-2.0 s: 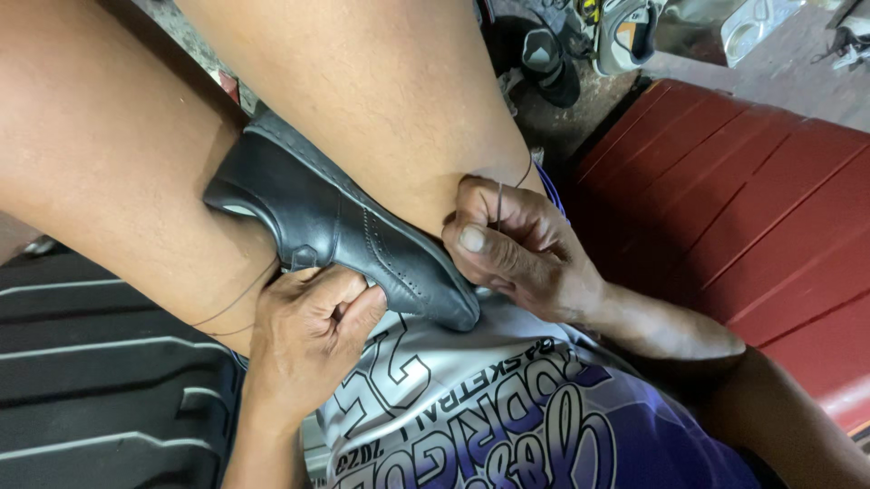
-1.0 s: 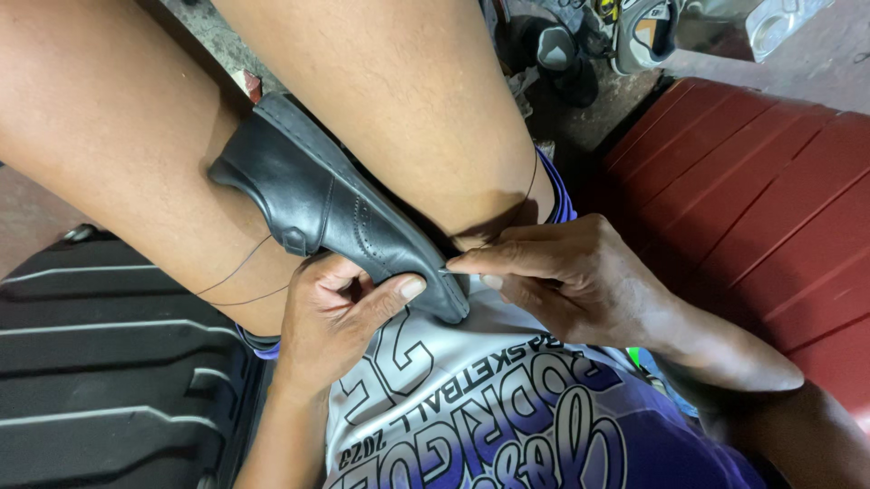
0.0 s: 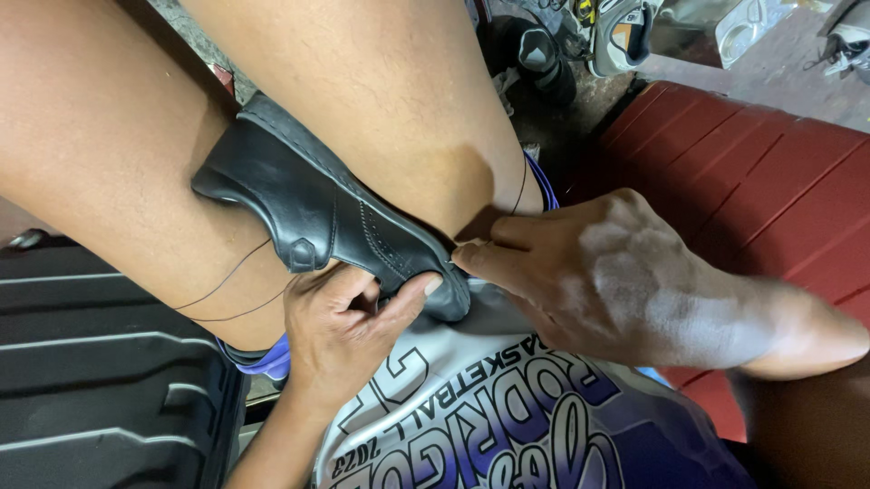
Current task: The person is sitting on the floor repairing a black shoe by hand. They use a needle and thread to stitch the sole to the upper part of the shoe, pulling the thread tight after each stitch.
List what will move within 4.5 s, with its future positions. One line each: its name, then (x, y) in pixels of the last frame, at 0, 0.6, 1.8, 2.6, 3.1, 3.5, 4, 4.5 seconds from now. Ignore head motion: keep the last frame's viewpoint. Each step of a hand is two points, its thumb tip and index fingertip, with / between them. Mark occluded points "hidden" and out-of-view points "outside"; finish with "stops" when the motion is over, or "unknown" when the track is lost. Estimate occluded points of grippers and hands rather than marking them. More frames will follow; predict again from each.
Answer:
stitching awl with metal needle: (469, 255) (460, 259) (478, 248) (452, 262) (456, 255) (471, 253) (496, 258) (534, 266)
black thread: (522, 187) (522, 187) (214, 290) (219, 275) (219, 267) (211, 281) (489, 247) (479, 261)
left hand: (435, 279)/(368, 307) (420, 280)/(380, 288) (329, 292)/(342, 279) (386, 273)/(397, 268) (384, 272)/(381, 274) (380, 276)/(375, 273) (457, 316)/(429, 278) (404, 266)/(398, 240)
right hand: (497, 268)/(478, 255) (468, 249)/(489, 257) (495, 252)/(479, 240) (484, 270)/(469, 258) (486, 224)/(510, 210) (508, 248)/(583, 239) (516, 260)/(569, 240) (481, 330)/(462, 227)

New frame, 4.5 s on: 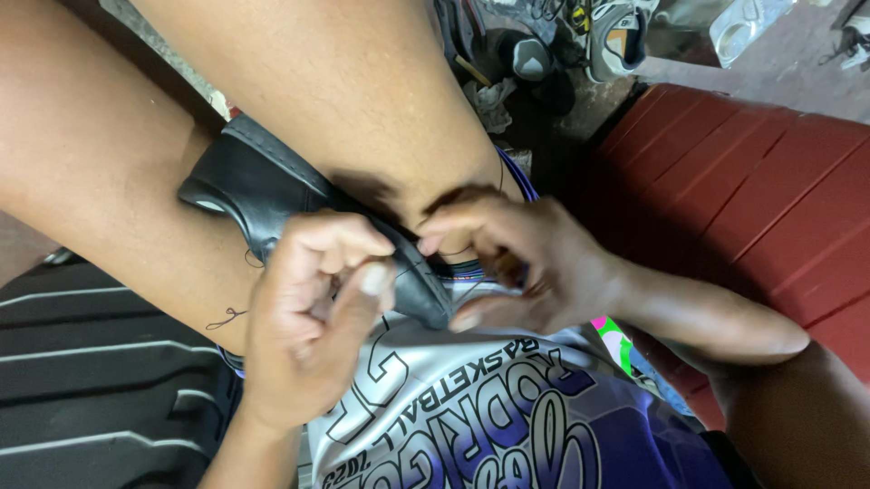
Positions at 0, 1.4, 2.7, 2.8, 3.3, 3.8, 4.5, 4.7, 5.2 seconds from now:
stitching awl with metal needle: (503, 265) (449, 287) (437, 229) (432, 226) (429, 216) (418, 222) (480, 236) (457, 261) (451, 253)
black thread: (428, 258) (447, 211) (419, 237) (418, 234) (422, 227) (420, 227) (438, 230) (257, 259) (233, 283)
left hand: (378, 270)/(370, 245) (445, 313)/(390, 190) (344, 280)/(321, 290) (342, 279)/(321, 292) (350, 282)/(322, 292) (350, 279)/(323, 291) (357, 284)/(320, 312) (332, 294)/(295, 356) (272, 341)/(278, 324)
right hand: (454, 329)/(434, 230) (471, 264)/(443, 235) (474, 225)/(453, 210) (463, 225)/(441, 210) (458, 221)/(442, 205) (437, 229)/(441, 221) (449, 284)/(444, 190) (416, 302)/(409, 219) (410, 300)/(399, 224)

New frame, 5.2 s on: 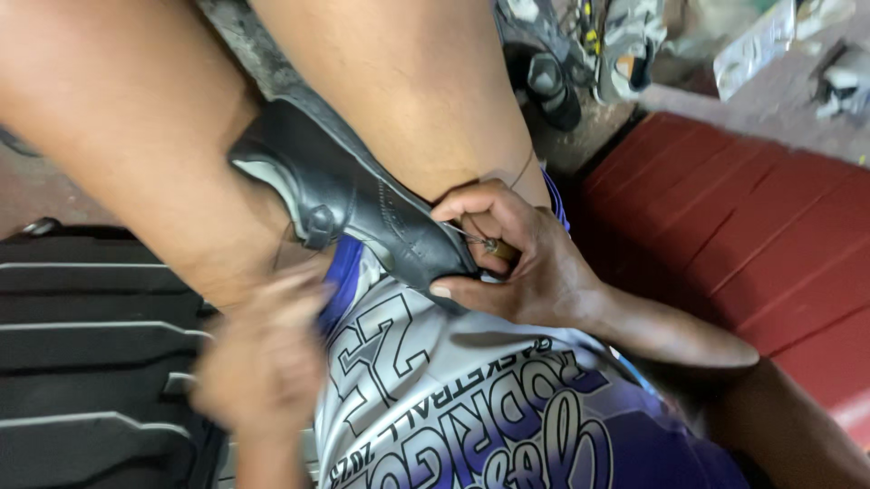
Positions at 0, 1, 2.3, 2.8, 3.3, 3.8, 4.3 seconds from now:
black leather shoe: (353, 201) (364, 199) (366, 188) (357, 203) (372, 207) (351, 207) (350, 202)
stitching awl with metal needle: (489, 246) (491, 241) (481, 237) (535, 219) (504, 192) (531, 167) (470, 263)
black thread: (283, 247) (262, 280) (239, 284) (271, 272) (546, 169) (493, 206) (263, 269)
left hand: (305, 314)/(313, 297) (193, 334)/(207, 326) (317, 280)/(327, 305) (395, 267)/(370, 268) (392, 277)/(353, 310) (431, 275)/(402, 282) (423, 282)/(413, 273)
right hand: (440, 289)/(442, 212) (461, 306)/(471, 218) (463, 310)/(482, 241) (510, 235)/(519, 260) (490, 212)/(500, 238) (544, 189)/(512, 194) (503, 270)/(460, 243)

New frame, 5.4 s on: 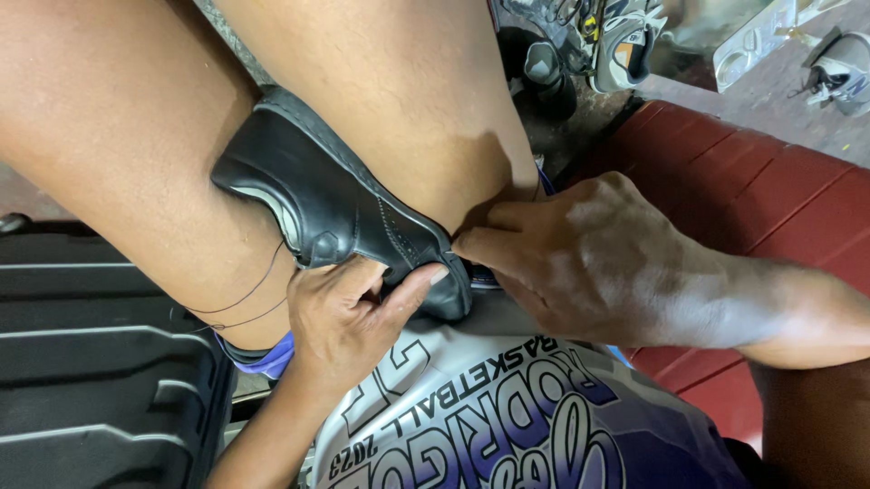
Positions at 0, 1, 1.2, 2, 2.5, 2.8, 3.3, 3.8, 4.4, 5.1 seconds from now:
black leather shoe: (347, 204) (359, 212) (365, 219) (356, 214) (366, 221) (366, 217) (361, 221) (353, 211) stops
stitching awl with metal needle: (457, 250) (493, 250) (499, 250) (508, 248) (518, 252) (488, 260) (470, 260) (461, 261) (473, 253) (495, 263)
black thread: (247, 292) (258, 280) (238, 313) (260, 291) (270, 298) (259, 298) (266, 291) (269, 285) (267, 287) (499, 223)
left hand: (440, 271)/(404, 269) (276, 326)/(265, 315) (369, 282)/(373, 252) (323, 319)/(332, 301) (377, 309)/(374, 304) (322, 295)/(338, 291) (391, 277)/(380, 299) (401, 274)/(411, 272) (392, 280)/(395, 271) (398, 310)/(368, 289)
right hand: (496, 259)/(467, 238) (486, 258)/(487, 252) (493, 261)/(487, 252) (495, 263)/(476, 249) (504, 269)/(480, 251) (501, 258)/(482, 251) (508, 271)/(475, 252) (487, 278)/(477, 258) (491, 258)/(505, 254) (535, 240)/(609, 228)

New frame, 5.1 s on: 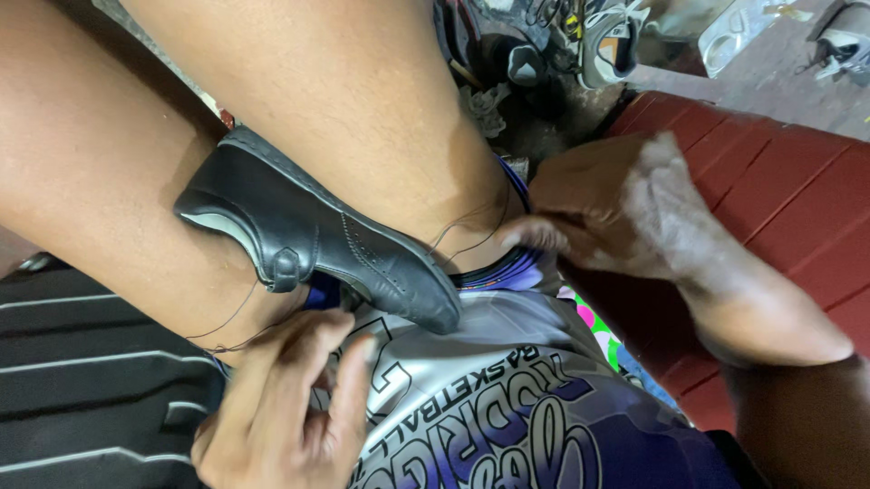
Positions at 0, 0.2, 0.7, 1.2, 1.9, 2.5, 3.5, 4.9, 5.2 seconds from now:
black leather shoe: (315, 231) (315, 231) (317, 221) (304, 230) (305, 238) (335, 248) (324, 236) (316, 250) (318, 242)
stitching awl with metal needle: (465, 271) (471, 273) (487, 279) (465, 281) (464, 286) (465, 265) (451, 265) (423, 276) (423, 268)
black thread: (469, 231) (463, 249) (424, 276) (413, 281) (430, 251) (246, 323) (247, 323) (476, 199) (485, 194)
left hand: (367, 325)/(333, 307) (471, 312)/(446, 270) (377, 299)/(374, 266) (459, 321)/(411, 189) (462, 315)/(384, 194) (363, 315)/(339, 312) (366, 285)/(357, 282) (368, 297)/(357, 288) (371, 302)/(351, 315)
right hand: (509, 244)/(584, 226) (496, 273)/(543, 241) (450, 321)/(437, 245) (455, 282)/(448, 271) (489, 267)/(452, 231) (451, 330)/(437, 232) (422, 315)/(402, 231) (381, 302)/(413, 297) (371, 281)/(422, 286)

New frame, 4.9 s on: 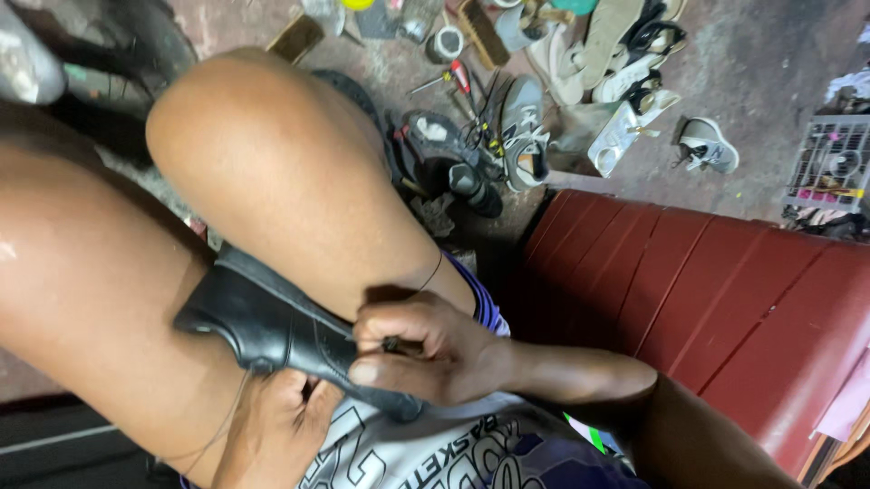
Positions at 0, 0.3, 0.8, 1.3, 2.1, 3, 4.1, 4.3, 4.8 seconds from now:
black leather shoe: (292, 330) (293, 323) (294, 317) (301, 314) (244, 308) (256, 325) (273, 291) (270, 290) (266, 287)
stitching awl with metal needle: (391, 344) (391, 336) (389, 338) (387, 342) (479, 279) (482, 191) (370, 335) (367, 333) (356, 312)
black thread: (432, 272) (439, 267) (428, 267) (489, 285) (411, 309) (415, 285) (364, 245) stops
left hand: (343, 370)/(332, 362) (346, 375)/(327, 390) (363, 365)/(324, 391) (372, 368)/(325, 399) (340, 360)/(334, 353) (337, 368)/(332, 361) (342, 345)/(337, 339) (342, 343)/(333, 339) (344, 340)/(329, 351)
right hand: (356, 371)/(384, 363) (346, 352)/(392, 353) (343, 356)/(379, 356) (368, 351)/(392, 366) (437, 293)/(441, 313) (485, 202)/(467, 215) (407, 332)/(359, 322) (407, 333)/(357, 317) (380, 350)/(363, 307)

